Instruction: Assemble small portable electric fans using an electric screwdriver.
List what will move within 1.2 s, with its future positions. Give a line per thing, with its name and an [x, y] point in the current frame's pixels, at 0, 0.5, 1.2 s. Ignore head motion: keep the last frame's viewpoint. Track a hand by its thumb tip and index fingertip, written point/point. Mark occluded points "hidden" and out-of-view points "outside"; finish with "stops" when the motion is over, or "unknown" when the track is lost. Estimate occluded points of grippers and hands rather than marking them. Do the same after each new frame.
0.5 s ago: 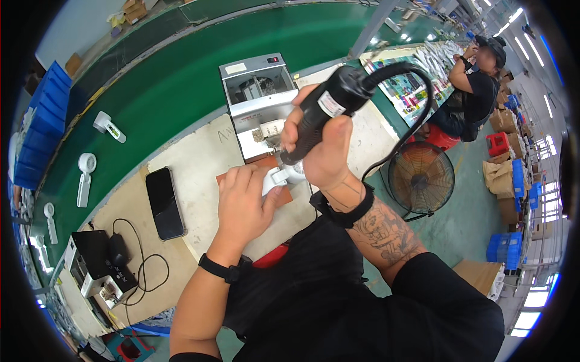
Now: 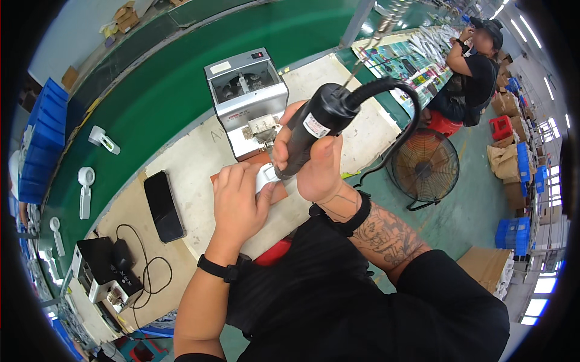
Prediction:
black electric screwdriver: [314, 127] [292, 136] [415, 111]
white handheld fan: [266, 178] [264, 183] [178, 152]
left hand: [273, 187]/[264, 169] [270, 191]/[263, 170] [184, 181]/[166, 168]
right hand: [341, 144]/[287, 118] [306, 169]/[265, 134] [390, 119]/[396, 110]

